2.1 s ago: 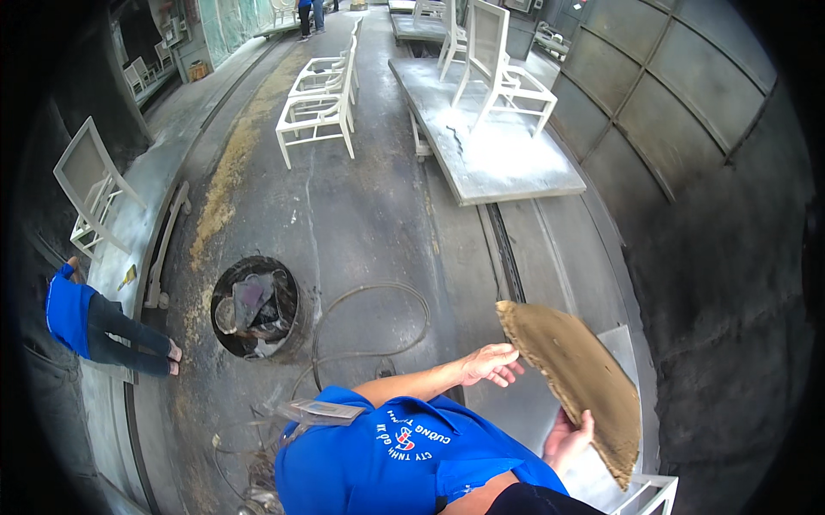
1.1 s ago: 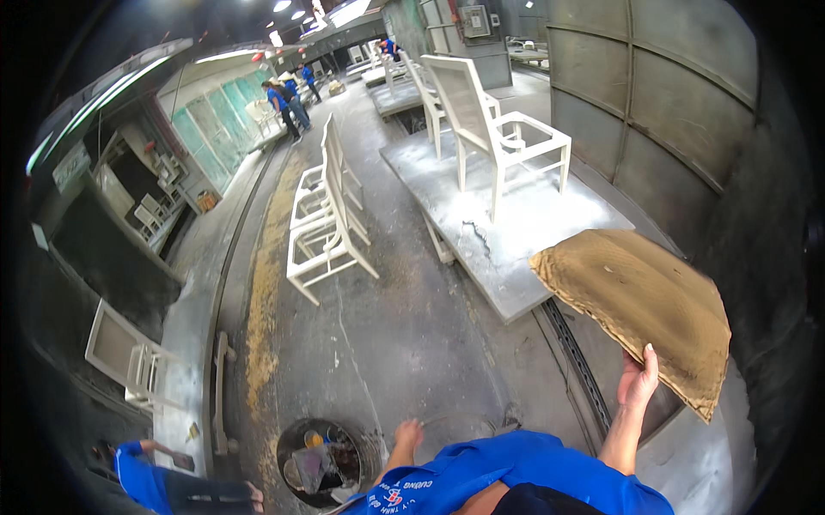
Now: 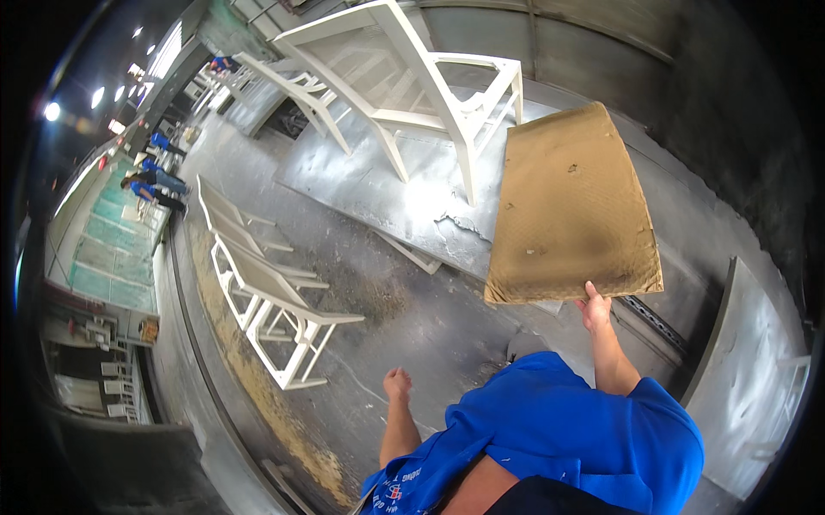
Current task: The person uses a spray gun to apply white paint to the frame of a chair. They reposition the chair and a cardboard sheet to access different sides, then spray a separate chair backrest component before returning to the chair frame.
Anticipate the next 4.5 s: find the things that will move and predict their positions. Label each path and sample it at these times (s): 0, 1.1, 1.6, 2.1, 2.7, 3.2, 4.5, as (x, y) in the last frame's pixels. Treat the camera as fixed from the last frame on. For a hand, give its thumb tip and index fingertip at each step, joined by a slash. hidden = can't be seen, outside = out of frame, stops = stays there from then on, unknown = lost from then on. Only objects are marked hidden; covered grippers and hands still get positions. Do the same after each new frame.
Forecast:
brown cardboard sheet: (574, 212) (571, 211) (566, 188) (469, 8) (256, 35) (272, 76) (424, 175)
white cane-back chair frame: (419, 103) (419, 103) (419, 103) (419, 103) (419, 103) (478, 121) (532, 174)
left hand: (400, 368)/(402, 368) (422, 193)/(426, 189) (450, 259)/(471, 269) (367, 73)/(397, 42) (162, 94)/(162, 80) (158, 141)/(160, 127) (382, 220)/(376, 226)
right hand: (586, 282)/(590, 281) (549, 305)/(553, 305) (549, 330)/(565, 317) (539, 218)/(572, 168) (400, 16)/outside (524, 30)/(577, 25) (754, 175)/(770, 165)

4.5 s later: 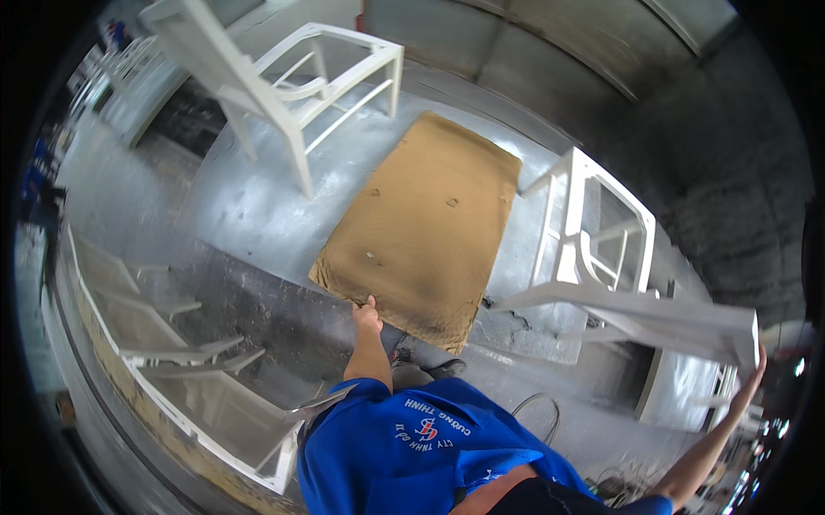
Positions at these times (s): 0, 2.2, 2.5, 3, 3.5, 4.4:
brown cardboard sheet: (420, 232) (418, 243) (415, 246) (387, 244) (387, 217) (574, 405)
white cane-back chair frame: (606, 283) hidden hidden hidden hidden (626, 270)
left hand: (373, 297)/(356, 300) (375, 312)/(366, 323) (371, 306)/(368, 317) (337, 291)/(338, 296) (380, 284)/(352, 289) (578, 271)/(565, 250)

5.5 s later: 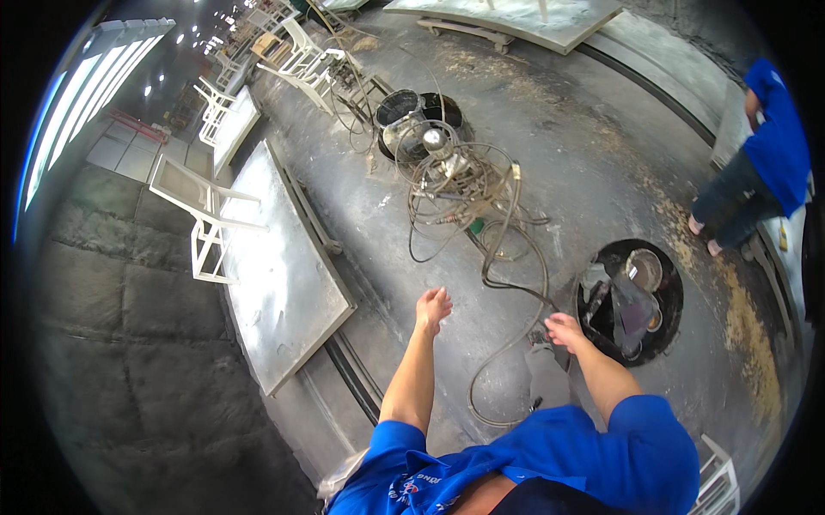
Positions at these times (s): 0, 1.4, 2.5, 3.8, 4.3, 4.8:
white cane-back chair frame: (717, 483) (717, 483) (717, 483) outside outside outside
paint spray gun with hoses: hidden (412, 220) outside outside outside outside
left hand: (442, 288)/(441, 289) (393, 219)/(403, 212) (445, 500)/(433, 486) outside outside unknown
right hand: (545, 322)/(549, 319) (471, 246)/(431, 223) outside outside outside outside

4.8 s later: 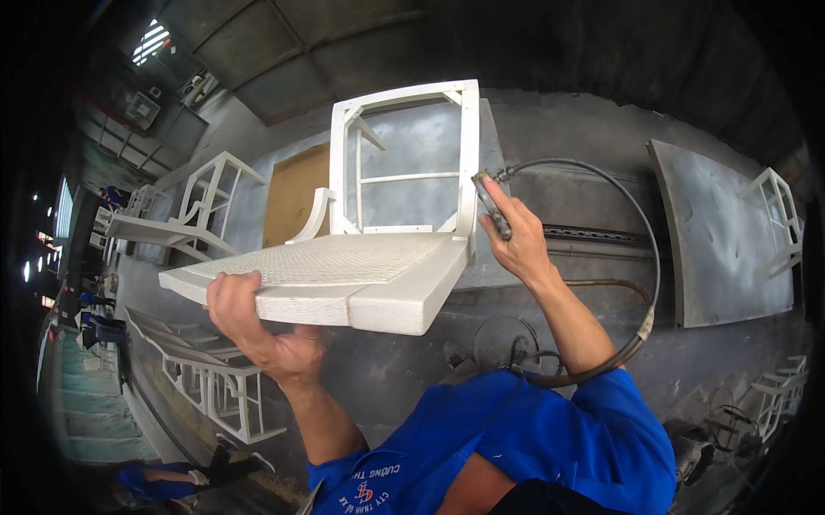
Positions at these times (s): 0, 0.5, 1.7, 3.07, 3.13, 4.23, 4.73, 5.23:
white cane-back chair frame: (380, 229) (395, 229) (403, 226) (373, 158) stops
paint spray gun with hoses: (491, 203) (433, 183) (612, 143) (702, 232) (699, 233) (720, 98) (756, 104) hidden
left hand: (329, 311)/(250, 271) (309, 320)/(246, 290) (280, 346)/(230, 277) (717, 189)/(725, 188) (714, 186)/(725, 187) (740, 206)/(745, 199) (767, 232)/(769, 230) (789, 189)/(788, 188)
right hand: (482, 220)/(486, 179) (423, 197)/(422, 160) (603, 156)/(606, 119) (695, 155)/(700, 137) (693, 153)/(698, 134) (704, 150)/(738, 132) (743, 153)/(777, 138) unknown

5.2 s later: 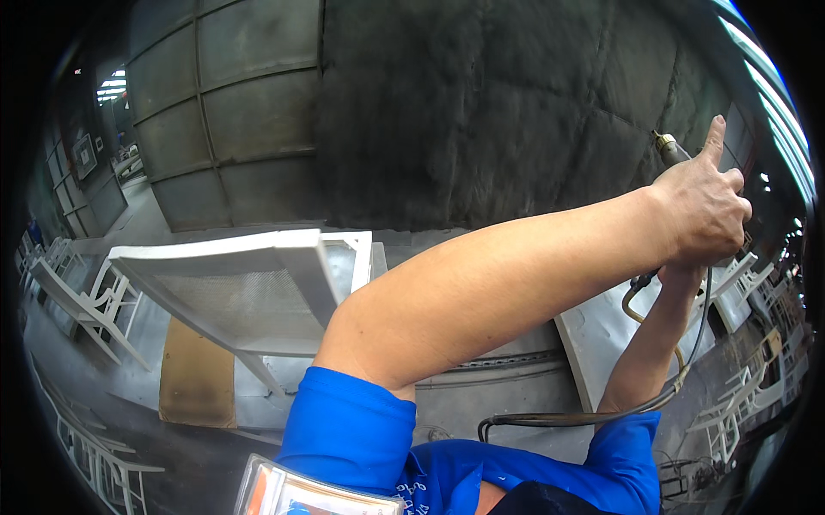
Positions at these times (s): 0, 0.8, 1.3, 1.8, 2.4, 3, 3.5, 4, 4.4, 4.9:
white cane-back chair frame: (264, 294) (264, 294) (264, 294) (264, 294) (264, 294) (294, 366) (288, 378) (292, 368) (288, 377) (287, 370)
paint spray gun with hoses: (674, 154) (666, 127) (678, 131) (671, 128) (633, 180) (599, 197) (608, 180) (612, 178) (613, 173) (626, 185)
left hand: (707, 237)/(705, 236) (708, 196)/(701, 189) (712, 201)/(708, 198) (700, 200)/(701, 198) (310, 206)/(286, 154) unknown
right hand: (674, 195)/(697, 172) (674, 156)/(690, 138) (685, 163)/(700, 144) (688, 155)/(701, 137) (636, 186)/(631, 157) (601, 195)/(591, 174) (612, 176)/(606, 159) (619, 171)/(612, 156) (620, 169)/(614, 153) (631, 183)/(627, 164)

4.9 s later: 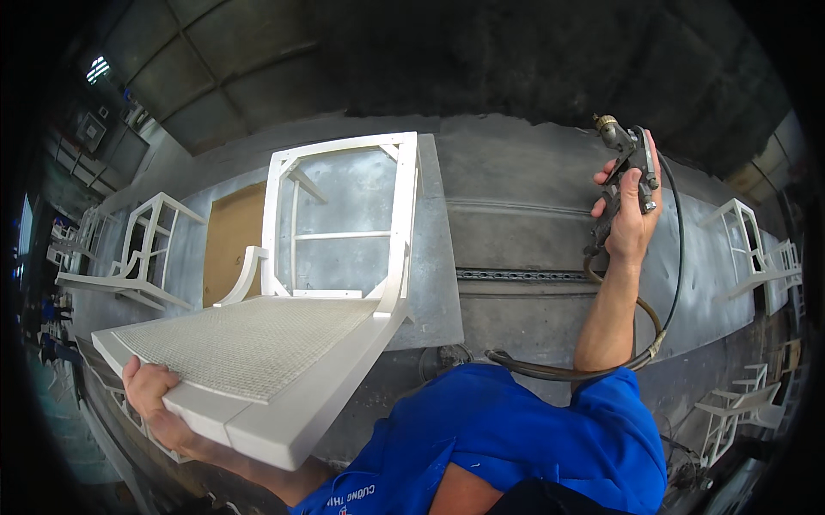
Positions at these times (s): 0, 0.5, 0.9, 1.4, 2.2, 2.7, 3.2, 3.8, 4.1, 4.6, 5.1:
white cane-back chair frame: (316, 296) (298, 316) (343, 281) (356, 259) (347, 241) (350, 229) (349, 217) (344, 216) (283, 253) (331, 247) (347, 246)
paint spray gun with hoses: (629, 161) (581, 198) (602, 154) (530, 164) (534, 123) (425, 239) (382, 230) (571, 162) (604, 226) (622, 304) (619, 319)
left hand: (156, 414)/(171, 383) (156, 417)/(176, 385) (149, 431)/(166, 390) (138, 433)/(160, 402) (144, 444)/(168, 414) (150, 458)/(172, 425) (154, 470)/(175, 434) (115, 412)/(147, 347) (118, 253)/(146, 221) (237, 298)/(240, 290) (299, 270)/(312, 257)
right hand: (632, 164)/(637, 135) (584, 206)/(591, 163) (599, 157)/(597, 127) (538, 174)/(525, 135) (545, 131)/(528, 102) (438, 259)/(405, 228) (388, 247)/(360, 218) (575, 159)/(571, 140) (611, 227)/(615, 207) (634, 288)/(644, 270) (630, 310)/(636, 296)

